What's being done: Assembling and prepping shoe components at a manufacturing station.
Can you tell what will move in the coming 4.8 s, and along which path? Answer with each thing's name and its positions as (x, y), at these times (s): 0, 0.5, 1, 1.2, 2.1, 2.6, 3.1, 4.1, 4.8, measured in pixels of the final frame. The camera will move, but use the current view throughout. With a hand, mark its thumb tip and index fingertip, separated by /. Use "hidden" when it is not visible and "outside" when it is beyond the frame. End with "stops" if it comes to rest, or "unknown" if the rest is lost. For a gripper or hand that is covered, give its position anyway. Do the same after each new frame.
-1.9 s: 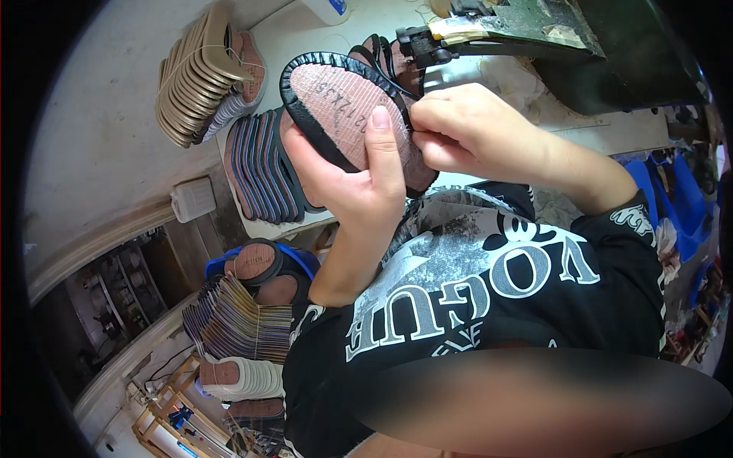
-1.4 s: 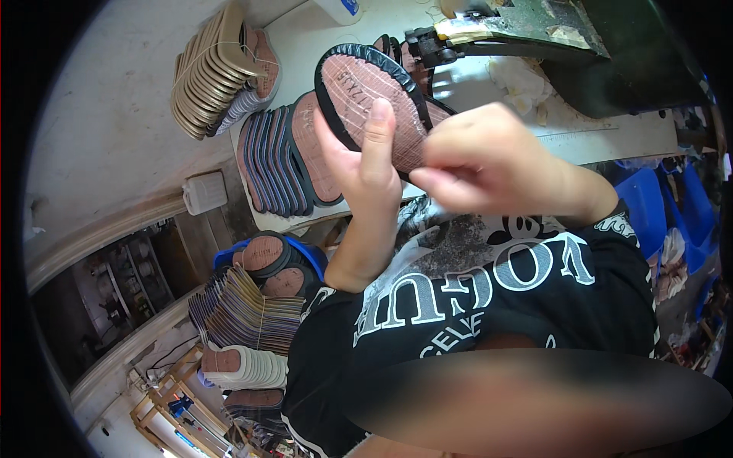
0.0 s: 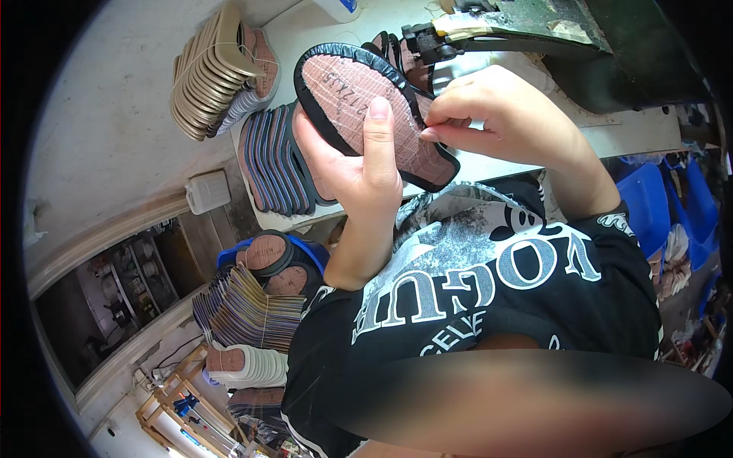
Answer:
pink insole with black folded trim: (378, 121) (376, 121) (402, 149) (390, 135) (339, 113) (303, 123) (265, 129) (272, 110) (277, 111)
white glue bottle with blue cap: (340, 8) (340, 8) (340, 8) (340, 8) (340, 8) (340, 8) (340, 8) outside (271, 29)
left hand: (377, 101)/(325, 82) (361, 98)/(316, 80) (370, 112)/(382, 82) (371, 111)/(343, 82) (315, 89)/(290, 67) (290, 116)/(284, 84) (269, 144)/(259, 91) (271, 116)/(272, 84) (286, 106)/(273, 80)
right hand: (439, 134)/(442, 122) (435, 142)/(441, 132) (432, 174)/(432, 173) (431, 159)/(432, 156) (385, 126)/(416, 112) (302, 89)/(325, 88) (264, 101)/(290, 104) (345, 6)/outside (310, 19)/(246, 16)

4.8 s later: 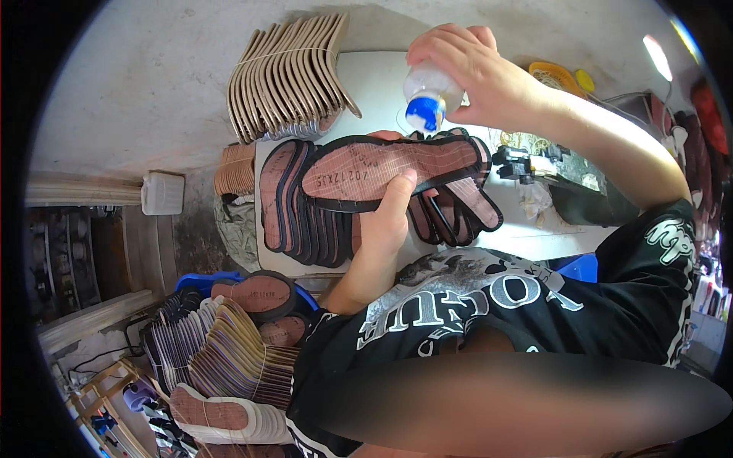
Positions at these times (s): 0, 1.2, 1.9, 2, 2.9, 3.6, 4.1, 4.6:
pink insole with black folded trim: (389, 169) (408, 178) (397, 169) (399, 167) (428, 186) (480, 243) (508, 250) (528, 257)
white glue bottle with blue cap: (429, 94) (444, 114) (425, 66) stops
left hand: (406, 172)/(395, 137) (420, 183)/(413, 144) (399, 172)/(394, 136) (400, 171)/(395, 136) (450, 196)/(444, 149) (497, 249)/(490, 199) (517, 262)/(506, 212) (536, 273)/(532, 217)
right hand: (448, 103)/(416, 64) (464, 122)/(432, 82) (424, 77)/(431, 50) (424, 75)/(432, 47) (509, 204)/(488, 156) (535, 250)/(535, 229) (544, 265)/(554, 249) (543, 291)/(549, 245)

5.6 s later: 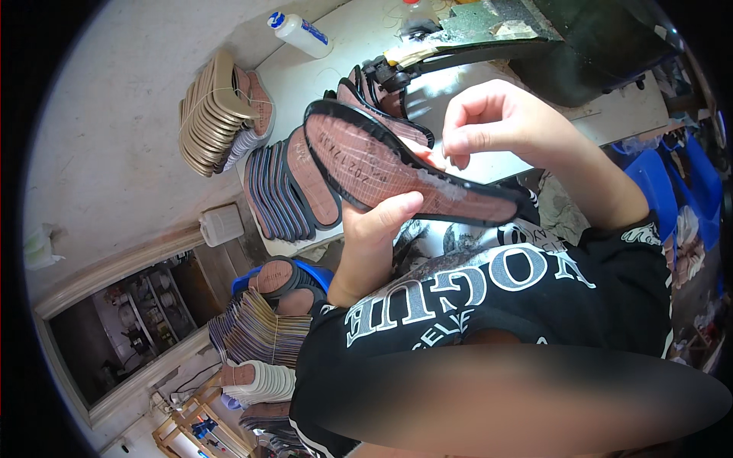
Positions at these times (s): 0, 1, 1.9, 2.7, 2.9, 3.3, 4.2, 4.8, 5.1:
pink insole with black folded trim: (403, 177) (398, 159) (366, 142) (378, 150) (377, 149) (354, 135) (301, 83) stops
pink insole with dark trim and white scribble: (312, 180) (312, 180) (312, 180) (312, 180) (312, 180) (312, 180) (308, 170) (283, 172) (314, 139)
left hand: (411, 203)/(408, 140) (382, 153)/(368, 114) (392, 150)/(325, 126) (365, 137)/(337, 110) (344, 133)/(336, 107) (318, 119)/(319, 109) (326, 160)/(295, 148) (326, 168)/(259, 168) (317, 109)/(312, 90)
right hand: (453, 150)/(452, 153) (424, 171)/(407, 153) (415, 145)/(425, 134) (417, 148)/(417, 140) (435, 141)/(429, 128) (454, 134)/(453, 146) (460, 169)/(455, 164) (385, 174)/(380, 151) (370, 138)/(363, 130)

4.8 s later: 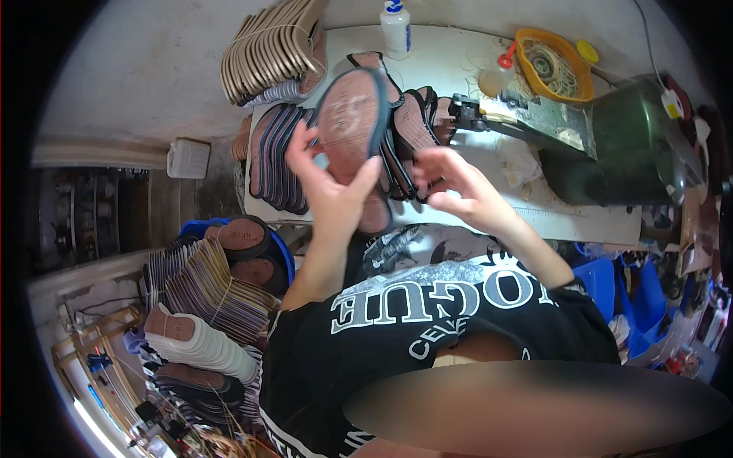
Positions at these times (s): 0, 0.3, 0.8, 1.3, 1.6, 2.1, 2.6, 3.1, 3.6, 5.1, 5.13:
pink insole with dark trim and white scribble: (357, 147) (432, 140) (486, 119) (469, 107) (475, 111) (499, 109) (490, 82) (481, 84) (473, 89) (492, 95) (491, 95)
left hand: (374, 161)/(306, 126) (415, 112)/(406, 89) (467, 102)/(468, 87) (446, 88)/(442, 76) (447, 86)/(440, 82) (473, 82)/(466, 82) (462, 59)/(454, 63) (472, 105)/(461, 93) (469, 104)/(443, 101) (477, 106)/(461, 101) (477, 105)/(459, 100)
right hand: (429, 193)/(425, 170) (442, 160)/(433, 148) (474, 151)/(463, 153) (462, 168)/(449, 176) (478, 176)/(465, 191) (494, 171)/(477, 180) (484, 141)/(462, 146) (484, 120)/(455, 129) (494, 109)/(461, 121) (471, 144)/(455, 145) (468, 146)/(453, 147)

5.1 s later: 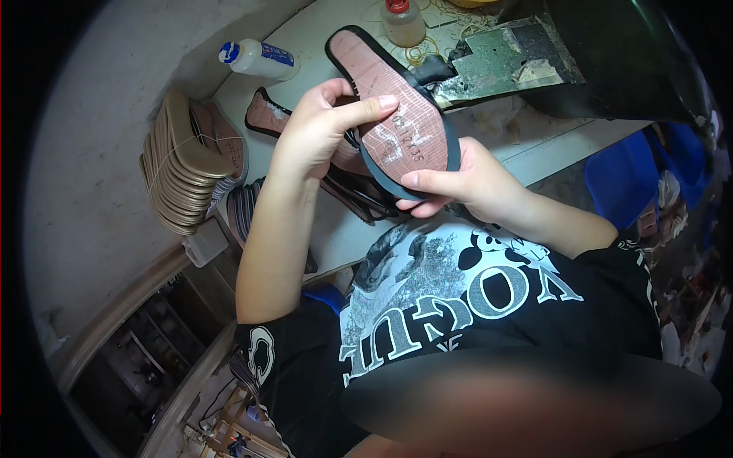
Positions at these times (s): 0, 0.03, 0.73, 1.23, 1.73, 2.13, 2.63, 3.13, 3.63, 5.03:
pink insole with dark trim and white scribble: (392, 112) (392, 110) (364, 104) (367, 148) (398, 142) (410, 128) (351, 134) (335, 175) hidden (315, 220)
left hand: (394, 106)/(379, 91) (393, 104)/(377, 90) (379, 104)/(367, 80) (381, 117)/(362, 129) (397, 121)/(376, 154) (389, 105)/(362, 142) (277, 117)/(296, 126) (298, 175)/(305, 185) (239, 244)/(251, 94) (343, 194)/(325, 152)
right hand: (410, 166)/(398, 165) (410, 169)/(397, 168) (413, 120)/(385, 129) (412, 110)/(395, 137) (404, 157)/(395, 145) (467, 175)/(451, 179) (453, 134)/(417, 175) (424, 137)/(405, 154) (399, 309)/(307, 174) (356, 179)/(331, 159)

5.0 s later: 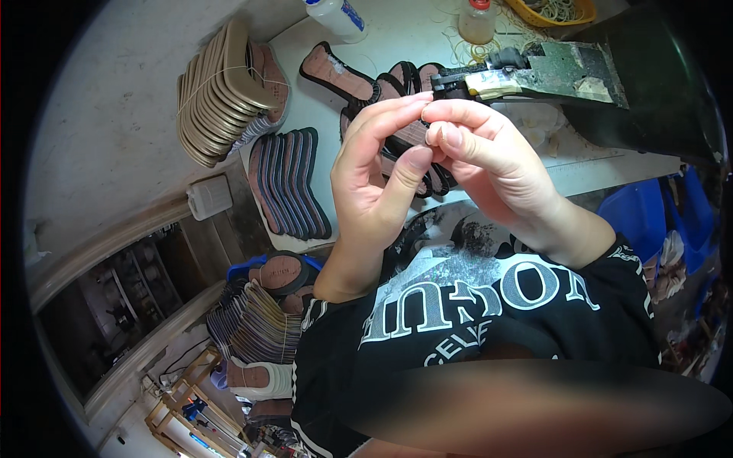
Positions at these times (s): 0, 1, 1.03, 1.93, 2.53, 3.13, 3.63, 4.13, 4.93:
pink insole with blue-grey trim: (258, 187) (258, 187) (258, 187) (258, 187) (258, 187) (264, 183) (266, 191) (411, 122) (435, 156)
left hand: (427, 150)/(417, 104) (365, 131)/(376, 124) (361, 130)/(374, 123) (362, 140)/(363, 136) (220, 190)/(212, 204) (268, 173)/(256, 180) (280, 193)/(248, 198) (426, 171)/(396, 122) (404, 100)/(420, 81)
right hand: (455, 135)/(424, 112) (469, 115)/(390, 112) (473, 113)/(388, 109) (484, 89)/(379, 116) (445, 121)/(471, 182) (408, 171)/(406, 201) (427, 204)/(405, 167) (434, 152)/(425, 121) (483, 160)/(459, 160)

